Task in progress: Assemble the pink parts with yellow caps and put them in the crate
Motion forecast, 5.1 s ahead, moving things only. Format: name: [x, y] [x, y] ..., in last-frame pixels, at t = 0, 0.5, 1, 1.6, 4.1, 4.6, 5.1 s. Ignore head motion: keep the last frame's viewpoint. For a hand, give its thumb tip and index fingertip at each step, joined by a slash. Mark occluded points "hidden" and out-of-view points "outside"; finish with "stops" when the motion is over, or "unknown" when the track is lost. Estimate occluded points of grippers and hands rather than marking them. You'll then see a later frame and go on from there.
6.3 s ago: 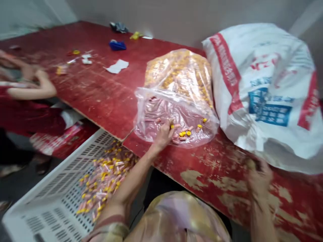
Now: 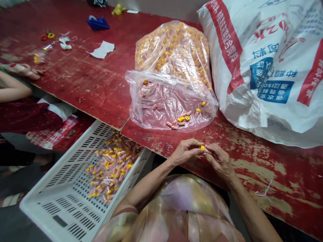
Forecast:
pink part with yellow cap: [204, 149] [190, 161] [187, 156] [187, 162] hidden hidden hidden
clear plastic tube: [208, 151] [194, 163] [191, 156] [191, 164] hidden hidden hidden
left hand: [202, 149]/[204, 146] [188, 132]/[204, 145] [180, 128]/[196, 138] [184, 130]/[199, 145] unknown
right hand: [206, 155]/[204, 149] [192, 166]/[189, 162] [189, 160]/[187, 155] [189, 166]/[186, 162] unknown

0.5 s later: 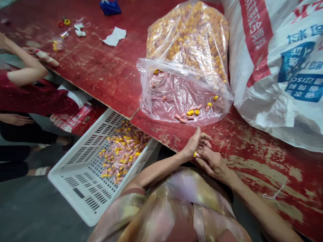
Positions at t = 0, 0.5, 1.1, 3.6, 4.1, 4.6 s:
clear plastic tube: [201, 157] [199, 150] [198, 158] hidden hidden hidden
left hand: [198, 126]/[213, 140] [189, 121]/[206, 133] [194, 124]/[208, 140] unknown
right hand: [199, 160]/[196, 156] [196, 154]/[195, 148] [196, 160]/[193, 155] unknown

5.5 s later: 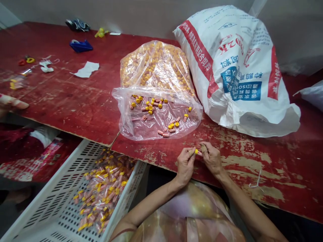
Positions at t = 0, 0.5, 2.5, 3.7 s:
pink part with yellow cap: [198, 153] [188, 169] hidden hidden
pink part with yellow cap: hidden hidden [157, 120] [198, 144]
left hand: [196, 154]/[199, 150] [183, 139]/[194, 147] [159, 120]/[156, 119] [197, 146]/[193, 143]
right hand: [202, 146]/[199, 144] [191, 160]/[185, 157] unknown

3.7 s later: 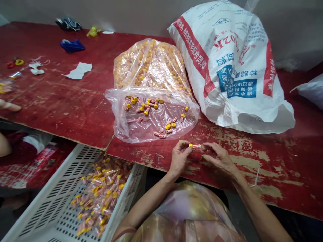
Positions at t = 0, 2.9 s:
left hand: [193, 147]/[190, 145] [173, 136]/[171, 133]
right hand: [204, 155]/[203, 144] [190, 147]/[190, 136]

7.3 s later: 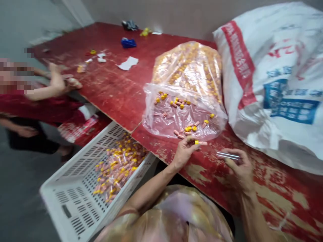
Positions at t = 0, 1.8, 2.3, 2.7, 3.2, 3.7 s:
pink part with yellow cap: [200, 143] [123, 155] hidden hidden hidden hidden
pink part with yellow cap: hidden hidden hidden [173, 106] [209, 147] [200, 166]
left hand: [202, 145]/[199, 141] [126, 152]/[125, 154] [173, 111]/[175, 110] [176, 106]/[176, 105] [208, 145]/[208, 145] [201, 143]/[208, 152]

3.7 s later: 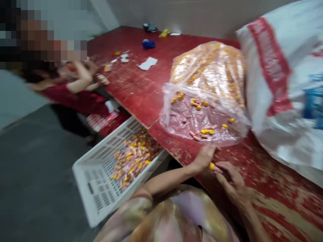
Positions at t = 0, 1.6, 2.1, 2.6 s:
pink part with yellow cap: hidden hidden [202, 132] [218, 148]
left hand: [217, 145]/[224, 156] [198, 107]/[199, 106] [205, 134]/[203, 130] [218, 152]/[216, 146]

